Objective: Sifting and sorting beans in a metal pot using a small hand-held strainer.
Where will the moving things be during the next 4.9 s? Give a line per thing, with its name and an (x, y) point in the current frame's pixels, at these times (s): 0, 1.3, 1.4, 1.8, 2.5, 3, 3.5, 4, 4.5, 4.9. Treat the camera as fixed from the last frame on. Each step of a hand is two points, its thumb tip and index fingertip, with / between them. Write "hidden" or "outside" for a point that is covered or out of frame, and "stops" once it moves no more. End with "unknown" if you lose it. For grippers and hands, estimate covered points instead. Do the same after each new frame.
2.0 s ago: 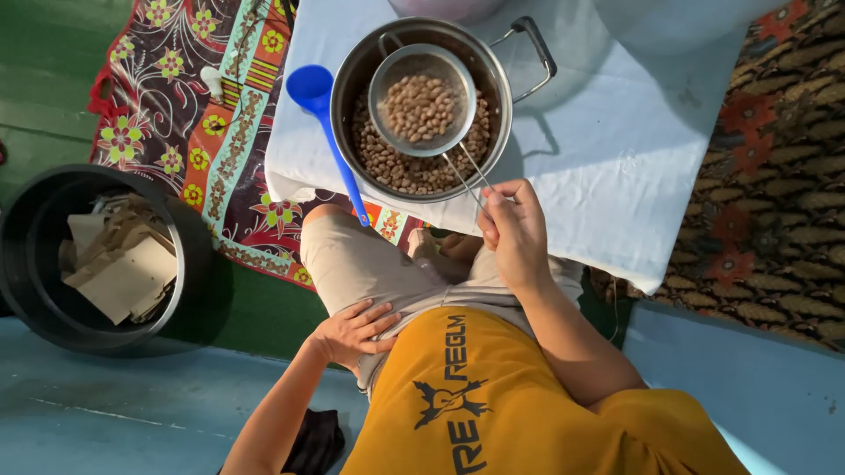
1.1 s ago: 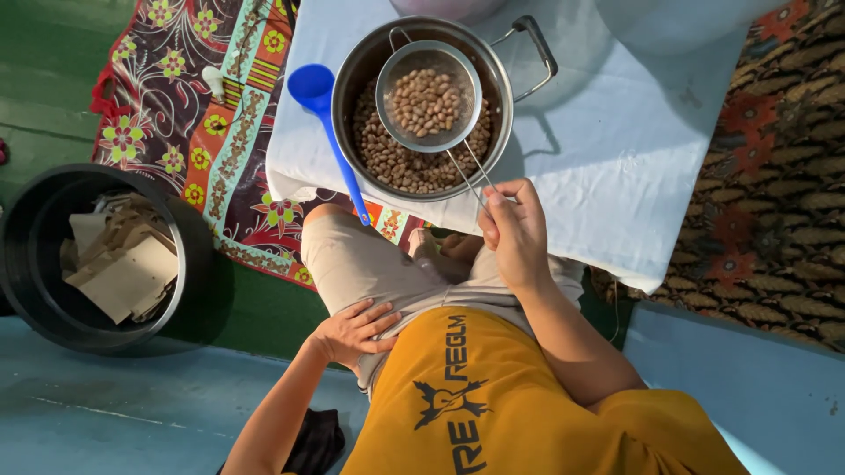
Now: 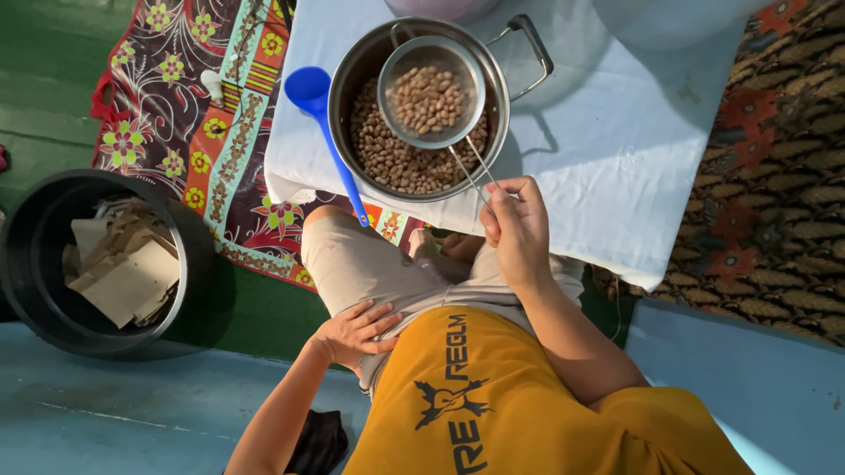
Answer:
small metal mesh strainer: (432, 92) (421, 105) (409, 115) (417, 103) (424, 93) (425, 95) (417, 101) (425, 94) (430, 89) (423, 96)

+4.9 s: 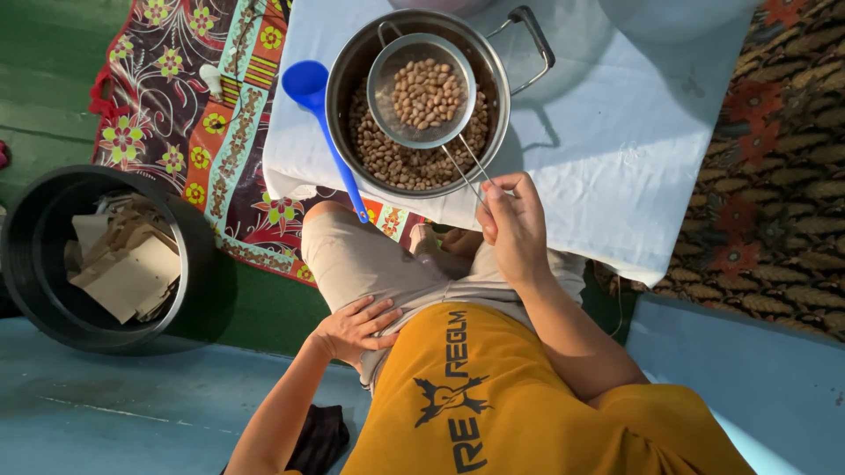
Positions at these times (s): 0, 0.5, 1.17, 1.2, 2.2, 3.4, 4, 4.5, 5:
small metal mesh strainer: (421, 91) (428, 84) (419, 89) (422, 85) (422, 90) (429, 90) (431, 89) (442, 79) (439, 78)
left hand: (367, 385)/(403, 339) (367, 383)/(405, 339) (367, 384)/(404, 339) (367, 384)/(404, 339) (367, 384)/(405, 339) (377, 383)/(406, 332) (384, 378)/(407, 331) (385, 376)/(408, 330) (377, 385)/(406, 331)

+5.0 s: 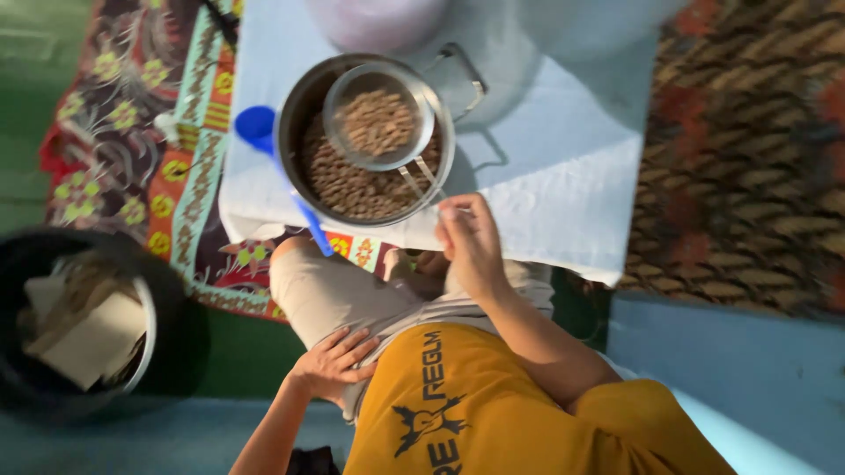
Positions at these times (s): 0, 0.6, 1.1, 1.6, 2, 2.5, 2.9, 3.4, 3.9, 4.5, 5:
small metal mesh strainer: (379, 116) (374, 124) (357, 140) (364, 140) (373, 136) (340, 139) (273, 167) (281, 145) (280, 176) (329, 156) (323, 147)
left hand: (358, 421)/(380, 363) (350, 422)/(380, 369) (351, 423)/(379, 371) (340, 439)/(378, 379) (355, 434)/(387, 386) (410, 377)/(413, 360) outside/(583, 471) outside (578, 451)/(620, 438) (598, 449)/(625, 464) (566, 472)/(606, 467)
right hand: (449, 210)/(444, 214) (451, 213)/(440, 216) (449, 212)/(440, 219) (456, 213)/(444, 219) (467, 217)/(453, 221) (466, 211)/(449, 221) (424, 242)/(413, 244) (359, 278)/(348, 196) (364, 308)/(343, 256) (386, 263)/(378, 230) (397, 249)/(382, 220)

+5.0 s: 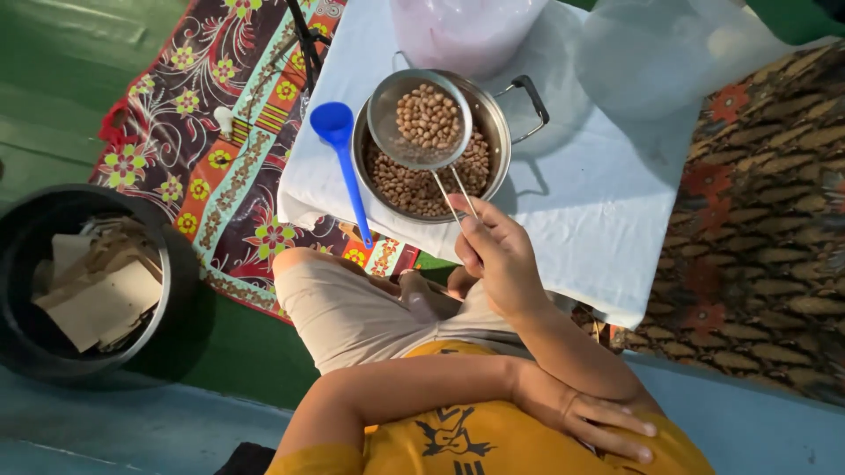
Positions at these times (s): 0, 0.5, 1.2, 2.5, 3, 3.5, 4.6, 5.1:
small metal mesh strainer: (420, 120) (436, 122) (437, 120) (445, 118) (437, 128) (464, 119) (451, 116) (443, 114)
right hand: (467, 218)/(451, 197) (469, 224)/(456, 203) (476, 219)/(459, 199) (485, 214)/(466, 199) (484, 224)/(466, 217) (490, 220)/(480, 212) (486, 214)/(470, 210) (484, 215)/(465, 204)

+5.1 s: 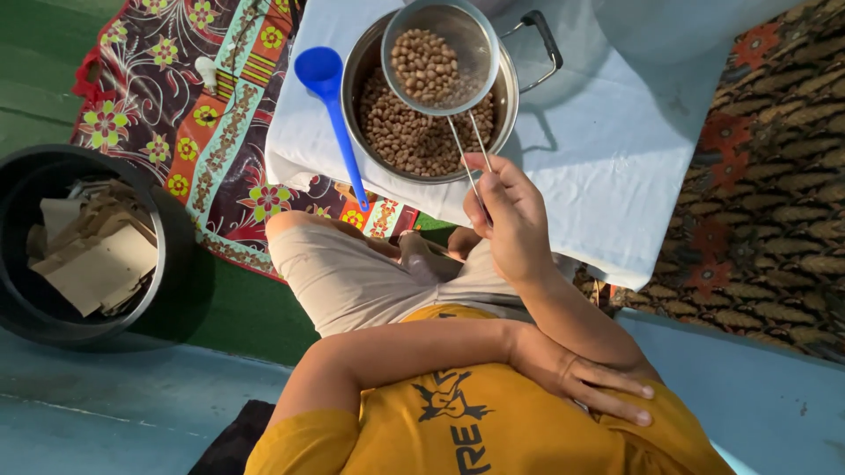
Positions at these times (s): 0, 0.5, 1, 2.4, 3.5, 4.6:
small metal mesh strainer: (440, 57) (428, 59) (407, 68) (430, 62) (421, 69) (414, 74)
right hand: (487, 174)/(465, 162) (486, 176)/(462, 164) (479, 181)/(456, 182) (486, 177)/(461, 162) (481, 180)/(455, 171) (481, 182)/(455, 176)

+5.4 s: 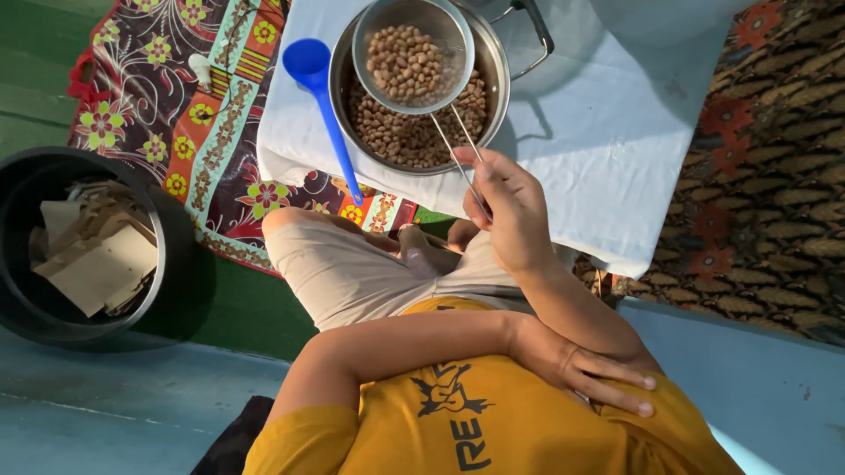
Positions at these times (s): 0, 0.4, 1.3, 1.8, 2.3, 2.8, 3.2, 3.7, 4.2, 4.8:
small metal mesh strainer: (413, 53) (405, 60) (397, 68) (404, 68) (405, 61) (401, 65) (409, 60) (403, 67) (404, 70) (395, 77)
right hand: (483, 166)/(461, 168) (479, 170)/(453, 161) (472, 174)/(445, 169) (473, 175)/(447, 168) (471, 172)/(447, 158) (476, 172)/(450, 165) (475, 172)/(449, 164) (470, 177)/(446, 169) (469, 176)/(445, 169) (469, 176)/(446, 177)

